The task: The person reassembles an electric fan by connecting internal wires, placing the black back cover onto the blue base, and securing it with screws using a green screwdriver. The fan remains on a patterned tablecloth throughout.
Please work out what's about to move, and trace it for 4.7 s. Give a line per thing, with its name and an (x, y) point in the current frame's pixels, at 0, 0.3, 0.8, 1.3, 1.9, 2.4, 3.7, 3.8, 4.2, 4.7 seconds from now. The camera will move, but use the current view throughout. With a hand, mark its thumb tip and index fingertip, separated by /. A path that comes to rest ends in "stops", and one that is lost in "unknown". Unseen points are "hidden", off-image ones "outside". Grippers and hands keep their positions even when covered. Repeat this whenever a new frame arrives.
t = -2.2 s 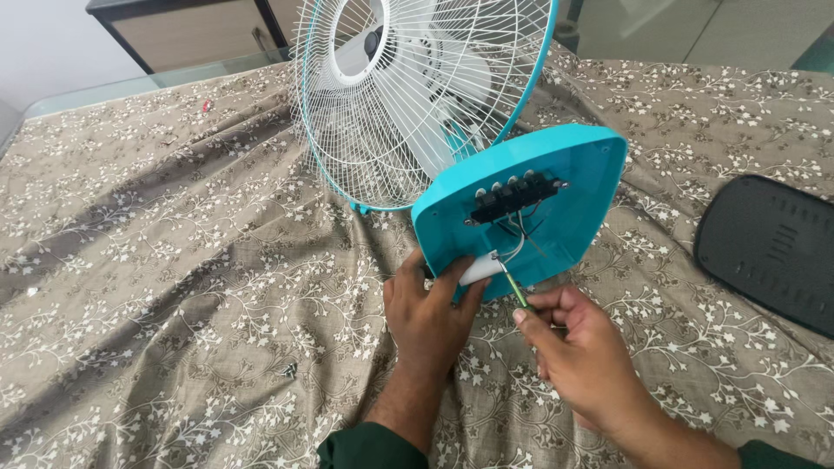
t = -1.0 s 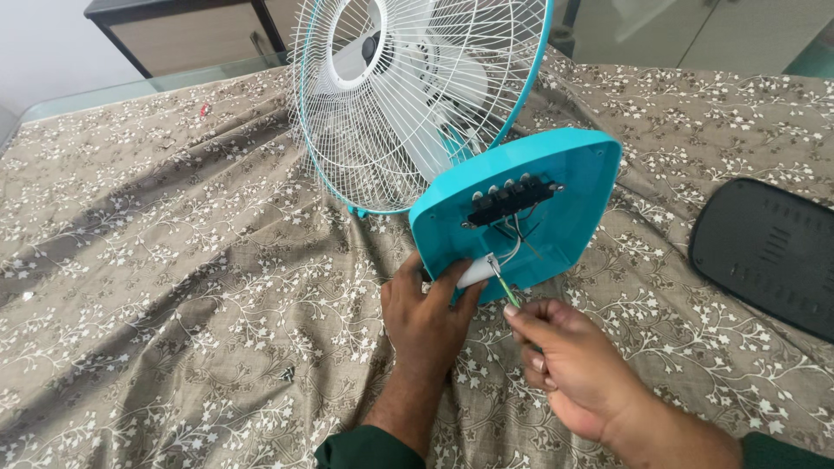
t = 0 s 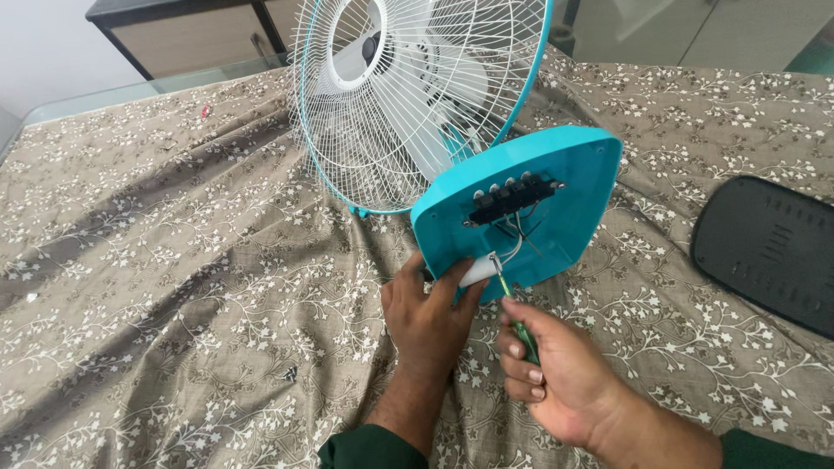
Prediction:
right hand: (512, 303)/(505, 323) (523, 297)/(498, 319) (528, 300)/(504, 316) (529, 299)/(503, 315) (529, 300)/(503, 317) (518, 293)/(518, 300) (529, 292)/(522, 309) (515, 297)/(522, 307) (517, 290)/(505, 310) (510, 291)/(507, 306)

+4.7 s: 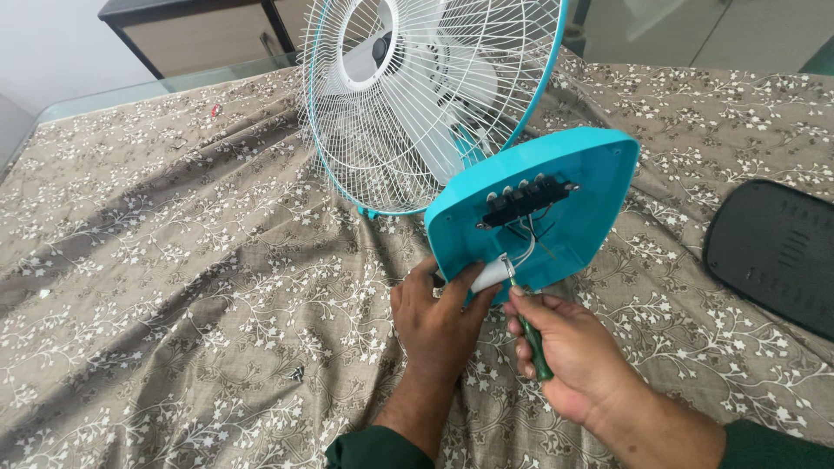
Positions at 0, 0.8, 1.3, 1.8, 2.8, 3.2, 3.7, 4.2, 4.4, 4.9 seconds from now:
green screwdriver: (524, 320) (534, 304) (538, 318) (535, 321) (538, 320) (537, 319) (538, 317) (537, 317) (553, 295) (539, 277)
left hand: (494, 288)/(476, 264) (500, 295)/(479, 264) (491, 290)/(479, 263) (490, 290)/(480, 266) (485, 290)/(480, 265) (483, 288)/(477, 265) (483, 292)/(478, 267) (493, 288)/(447, 270) (484, 280)/(425, 245) (471, 260)/(462, 253)
right hand: (520, 293)/(517, 308) (524, 271)/(517, 289) (533, 301)/(530, 306) (527, 304)/(524, 313) (535, 294)/(519, 308) (525, 290)/(523, 302) (529, 281)/(519, 301) (517, 293)/(515, 298) (530, 291)/(535, 286) (531, 283)/(543, 286)

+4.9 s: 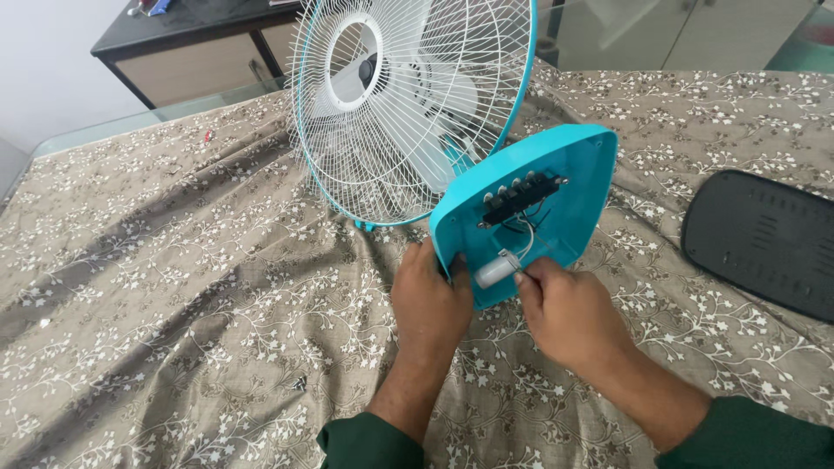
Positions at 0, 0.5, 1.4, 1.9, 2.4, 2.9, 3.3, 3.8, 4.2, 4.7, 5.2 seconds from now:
green screwdriver: (524, 271) (529, 310) (519, 314) (505, 313) (491, 311) (499, 317) (478, 292) (435, 381) (438, 392) stops
left hand: (458, 258)/(450, 252) (457, 266)/(446, 260) (530, 325)/(538, 335) (524, 309)/(516, 324) (506, 321)/(485, 331) (496, 281)/(517, 308) (488, 299)/(471, 317) (448, 385)/(423, 357) (523, 325)/(521, 319) (535, 267)/(542, 270) (529, 267)/(540, 270)
right hand: (516, 276)/(528, 279) (516, 277)/(504, 286) (541, 261)/(549, 267) (561, 233)/(552, 225) (567, 232)/(552, 218) (567, 231)/(552, 222) (568, 231)/(555, 209) (537, 273)/(551, 248) (541, 275)/(539, 269) (554, 275)/(551, 278) (565, 265)/(555, 265)

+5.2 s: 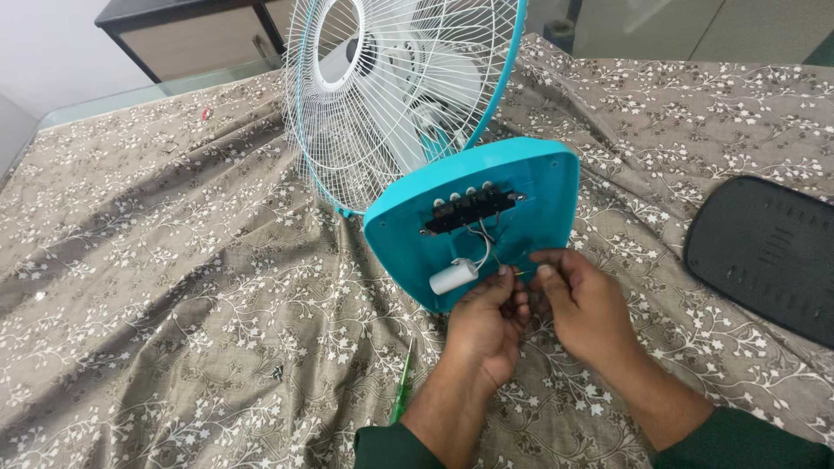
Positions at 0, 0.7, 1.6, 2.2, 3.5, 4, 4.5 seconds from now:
left hand: (505, 271)/(517, 274) (499, 272)/(509, 278) (493, 268)/(503, 273) (507, 298)/(521, 301) (408, 275)/(394, 241) stops
right hand: (540, 272)/(532, 270) (536, 267)/(533, 264) (518, 281)/(517, 269) (521, 258)/(522, 250) (513, 250)/(529, 240) (522, 238)/(534, 239) (515, 257)/(513, 249)

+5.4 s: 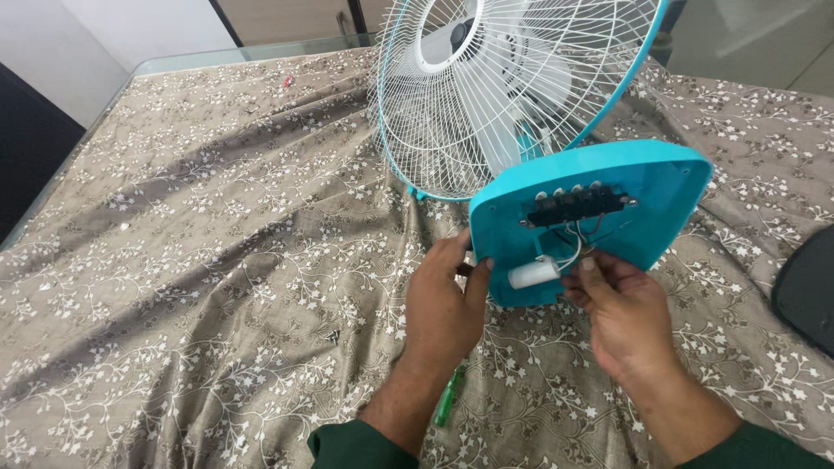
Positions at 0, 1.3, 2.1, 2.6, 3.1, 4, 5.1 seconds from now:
turquoise and white table fan: (536, 152) (550, 142) stops
green screwdriver: (451, 388) (412, 346) (297, 323) stops
black plastic base cover: (809, 290) (809, 290) (809, 290) outside outside (778, 306) (826, 316)
left hand: (487, 264)/(478, 224) (417, 378)/(411, 360) (547, 378)/(534, 341) (786, 417)/(783, 383) (771, 402)/(762, 360) (670, 361)/(651, 313) (663, 309)/(638, 241)
right hand: (587, 262)/(579, 257) (508, 370)/(514, 356) (796, 325)/(815, 312) outside outside outside (794, 366)/outside

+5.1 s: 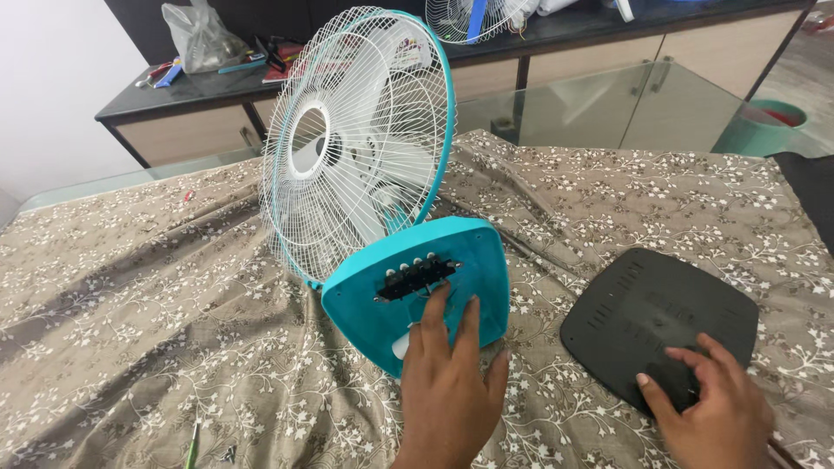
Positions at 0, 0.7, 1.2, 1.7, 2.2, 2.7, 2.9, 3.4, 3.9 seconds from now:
left hand: (503, 358)/(469, 304) (510, 345)/(467, 295) (476, 353)/(443, 310) (472, 361)/(443, 313) (473, 370)/(445, 319) (434, 344)/(415, 316) (441, 340)/(428, 320) (432, 336)/(436, 338) (425, 338)/(424, 327)
right hand: (648, 380)/(683, 353) (647, 385)/(671, 374) (647, 382)/(670, 379) (503, 361)/(503, 339) (453, 329)/(454, 304) (453, 329)/(452, 318) (451, 333)/(449, 321) (445, 337)/(444, 326) (441, 340)/(439, 326)

